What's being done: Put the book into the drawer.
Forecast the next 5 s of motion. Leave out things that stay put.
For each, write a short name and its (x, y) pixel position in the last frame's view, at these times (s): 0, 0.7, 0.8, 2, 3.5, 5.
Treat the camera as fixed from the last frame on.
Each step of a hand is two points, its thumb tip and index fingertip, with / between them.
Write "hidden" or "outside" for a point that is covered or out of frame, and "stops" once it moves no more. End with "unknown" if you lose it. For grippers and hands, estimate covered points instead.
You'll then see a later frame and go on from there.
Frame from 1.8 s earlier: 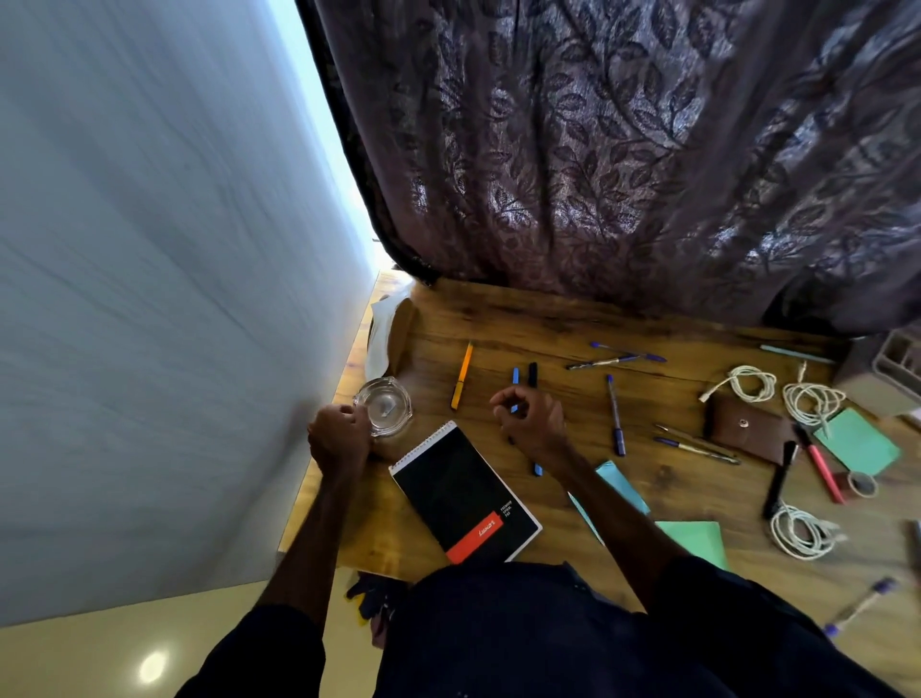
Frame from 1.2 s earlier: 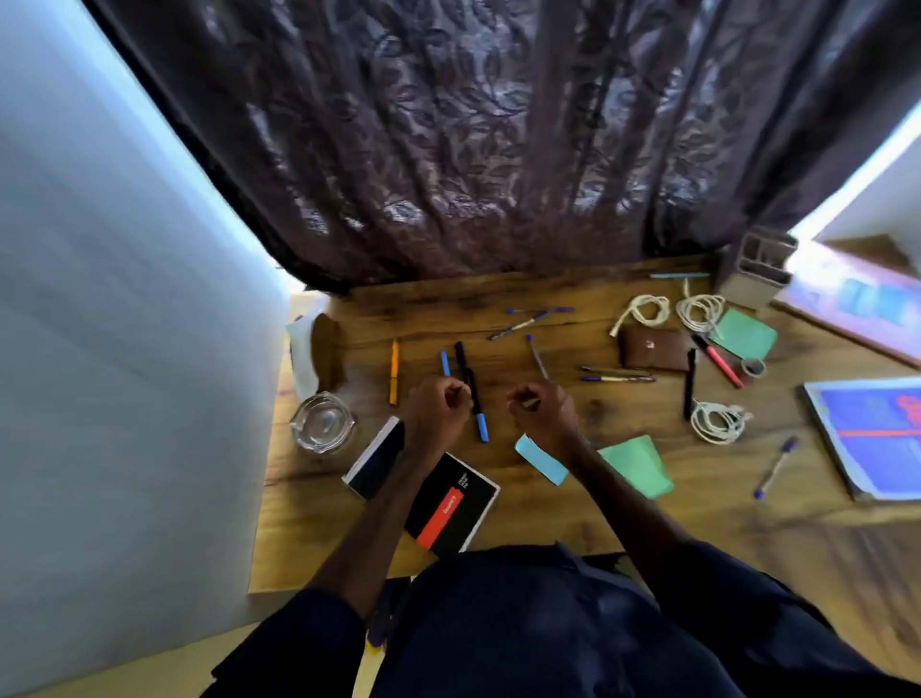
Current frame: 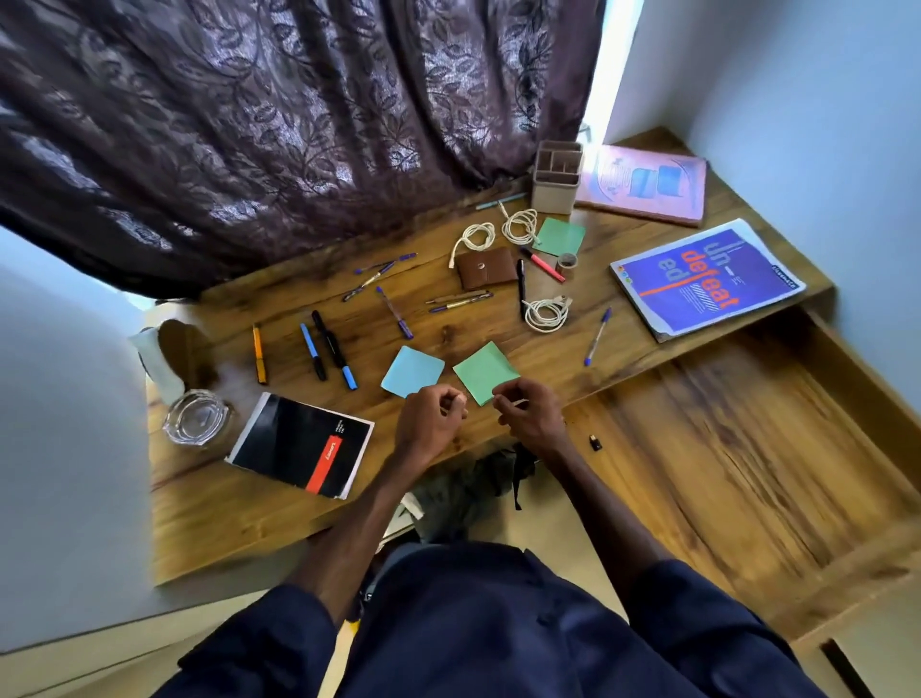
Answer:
black pen with blue cap: (341, 360) (341, 360) (341, 360) (357, 292) (621, 472) hidden
translucent pen with purple cap: (394, 312) (394, 312) (394, 312) (389, 311) (657, 463) (639, 458)
left hand: (464, 394)/(463, 397) (384, 372)/(388, 370) (366, 365)/(371, 361) (357, 297)/(350, 291) (630, 456)/(605, 456) (559, 366)/(557, 373)
right hand: (498, 397)/(497, 394) (426, 364)/(425, 365) (414, 361)/(412, 362) (397, 307)/(405, 308) (654, 469)/(656, 460) (557, 349)/(563, 344)

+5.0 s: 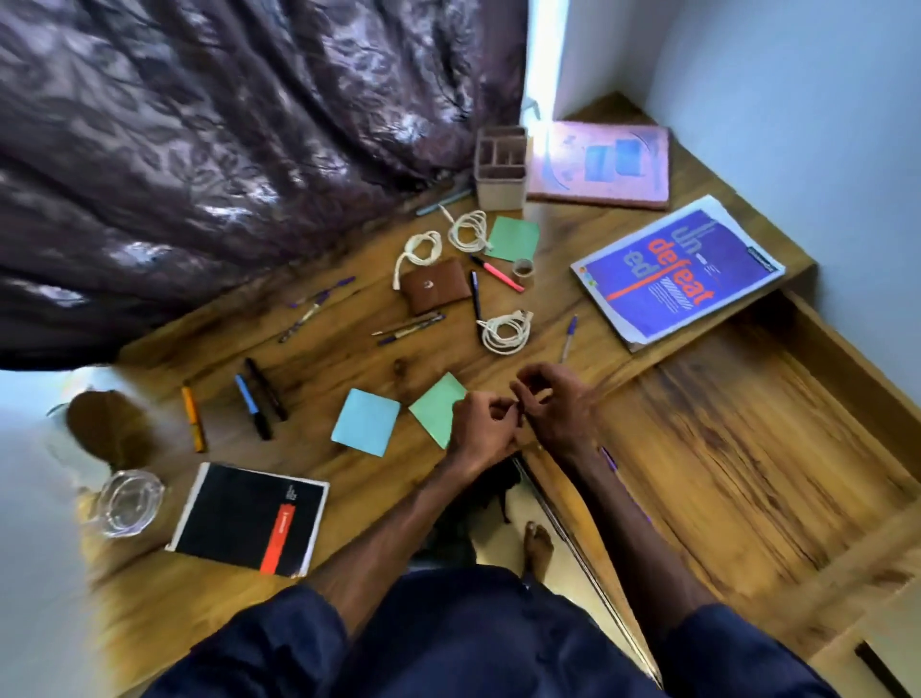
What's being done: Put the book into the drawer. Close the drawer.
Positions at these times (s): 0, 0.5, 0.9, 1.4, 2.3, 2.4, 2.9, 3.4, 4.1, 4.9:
blue pen with black cap: (252, 406) (252, 406) (252, 406) (244, 404) (390, 373) (422, 369) (560, 398) (606, 482) (606, 488) (600, 492)
black pen: (266, 389) (266, 389) (266, 389) (267, 389) (417, 360) (442, 367) (584, 417) (648, 489) (636, 469) (632, 475)
left hand: (519, 405)/(519, 413) (326, 374)/(327, 381) (239, 391)/(232, 397) (230, 395)/(235, 408) (371, 359)/(375, 352) (405, 356)/(403, 345) (563, 376)/(564, 373) (622, 441)/(623, 437) (623, 453)/(622, 447) (616, 453)/(615, 444)
right hand: (515, 387)/(521, 382) (364, 359)/(366, 354) (288, 376)/(290, 372) (246, 390)/(264, 366) (405, 369)/(412, 354) (430, 376)/(441, 363) (577, 425)/(589, 418) (655, 494)/(659, 487) (649, 478)/(646, 471) (650, 485)/(643, 475)

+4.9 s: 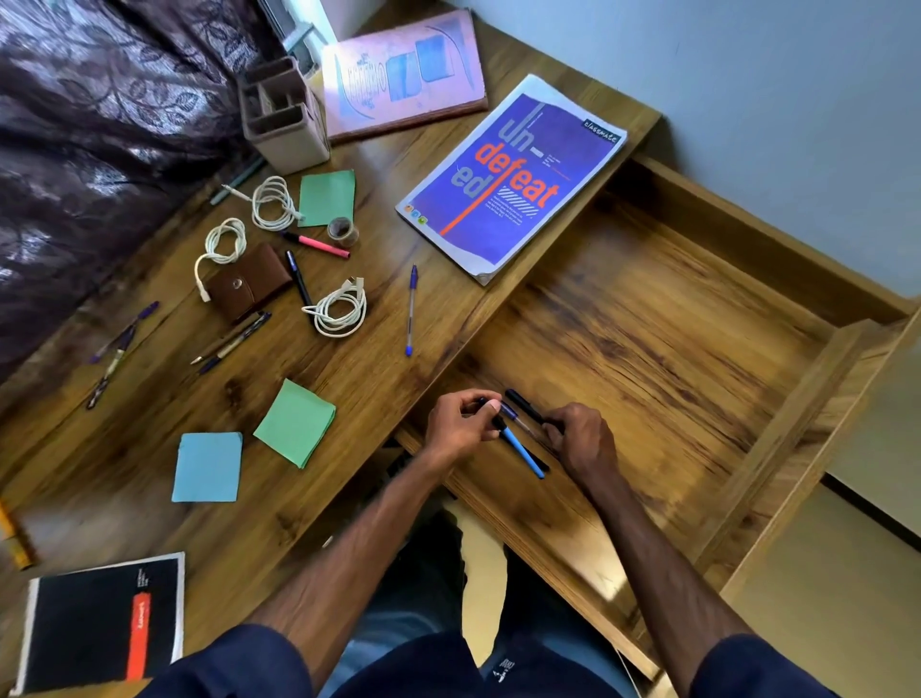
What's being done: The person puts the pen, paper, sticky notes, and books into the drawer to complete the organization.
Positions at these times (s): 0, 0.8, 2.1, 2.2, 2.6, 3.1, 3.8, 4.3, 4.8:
blue pen with black cap: (517, 445) (514, 399) (558, 410) stops
black pen: (301, 285) (301, 285) (301, 285) (301, 285) (296, 276) (296, 284) (204, 358) (251, 341) (270, 346)
left hand: (495, 407)/(497, 395) (518, 391)/(496, 376) (292, 352)/(290, 347) (252, 356)/(251, 349) (182, 377)/(182, 369) (202, 289)/(204, 281) (103, 365)/(103, 354) (205, 348)/(199, 331) (209, 348)/(204, 334)
right hand: (551, 425)/(544, 415) (550, 408)/(550, 400) (310, 332)/(298, 326) (294, 337)/(286, 340) (279, 278)/(296, 272) (269, 273)/(282, 263) (169, 348)/(185, 340) (219, 331)/(228, 321) (240, 337)/(252, 325)

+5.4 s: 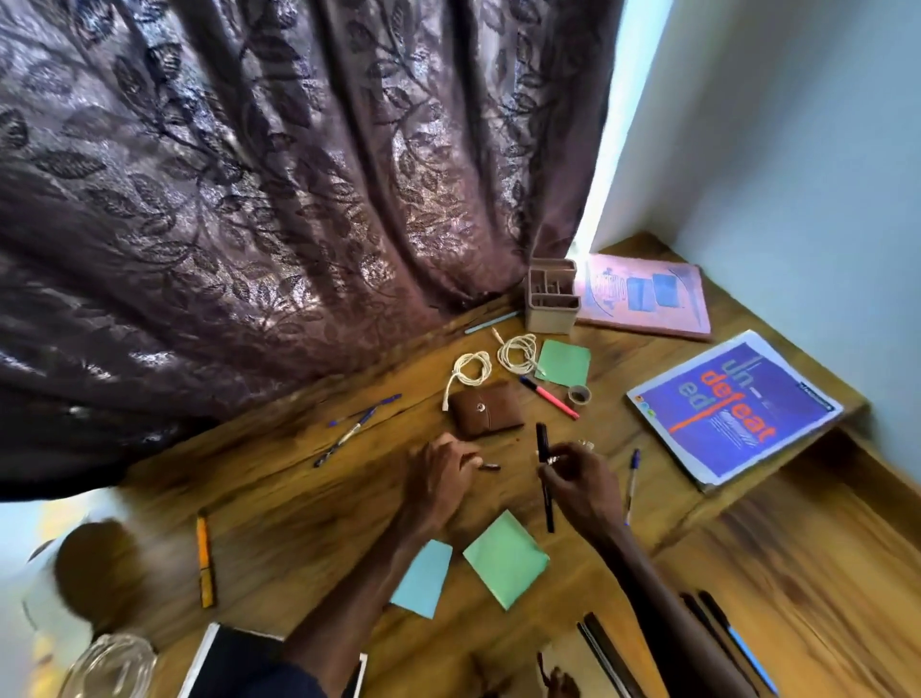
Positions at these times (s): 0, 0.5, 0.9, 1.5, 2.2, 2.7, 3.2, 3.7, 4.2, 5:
black pen: (545, 476) (702, 592) (815, 651) (819, 696) outside outside outside hidden hidden hidden
slim bronze pen: (482, 465) (664, 537) (747, 626) outside outside outside outside outside stops
patterned pen with blue cap: (465, 461) (465, 461) (465, 461) (465, 461) (465, 461) (465, 461) (465, 461) (465, 461) (465, 461) (429, 459)
left hand: (481, 454)/(479, 441) (681, 541)/(662, 527) (754, 605)/(741, 595) outside outside outside outside (766, 696)/(751, 690) (566, 522)/(561, 525) (347, 465)/(350, 465)
right hand: (541, 467)/(543, 455) (684, 578)/(681, 569) (799, 653)/(793, 644) outside/(798, 692) outside outside outside outside/(788, 682) (596, 530)/(594, 519) (443, 456)/(447, 458)

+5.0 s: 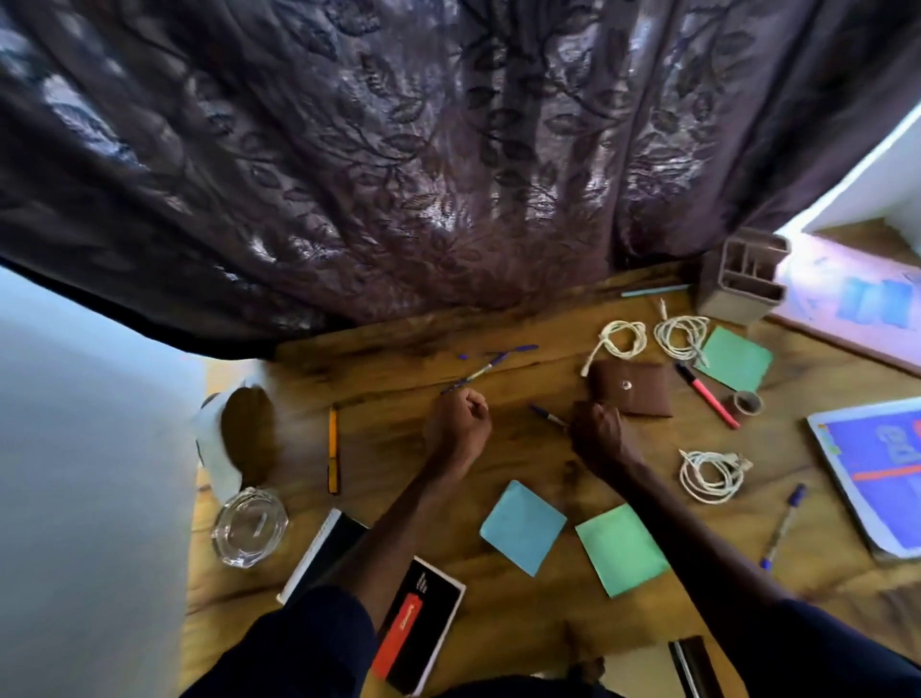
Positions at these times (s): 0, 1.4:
patterned pen with blue cap: (558, 422) (873, 623)
patterned pen with blue cap: (479, 371) (823, 591)
left hand: (480, 406)/(482, 406) (853, 620)/(841, 611)
right hand: (578, 425)/(581, 428) (883, 646)/(880, 629)

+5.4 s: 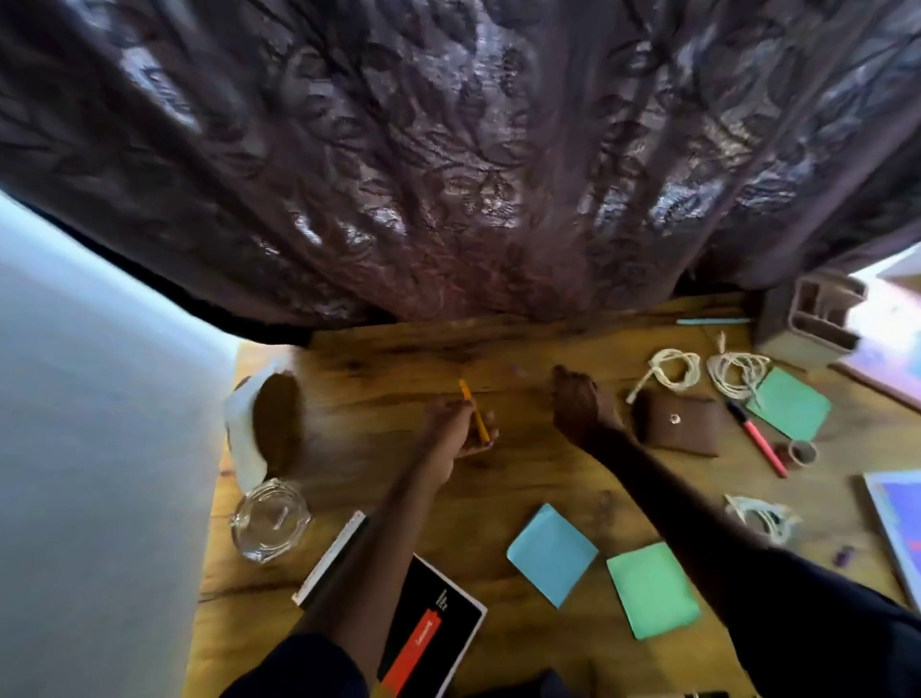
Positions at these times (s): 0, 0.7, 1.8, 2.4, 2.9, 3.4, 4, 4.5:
orange pen: (475, 412) (811, 542) outside outside outside outside hidden hidden
clear blue ballpoint pen: (555, 373) (832, 567) outside outside outside outside hidden hidden
left hand: (474, 403)/(477, 404) (754, 498)/(770, 516) outside outside outside outside outside (742, 517)/(725, 517)
right hand: (564, 392)/(560, 378) (834, 570)/(827, 563) outside outside outside outside outside (830, 591)/(844, 586)

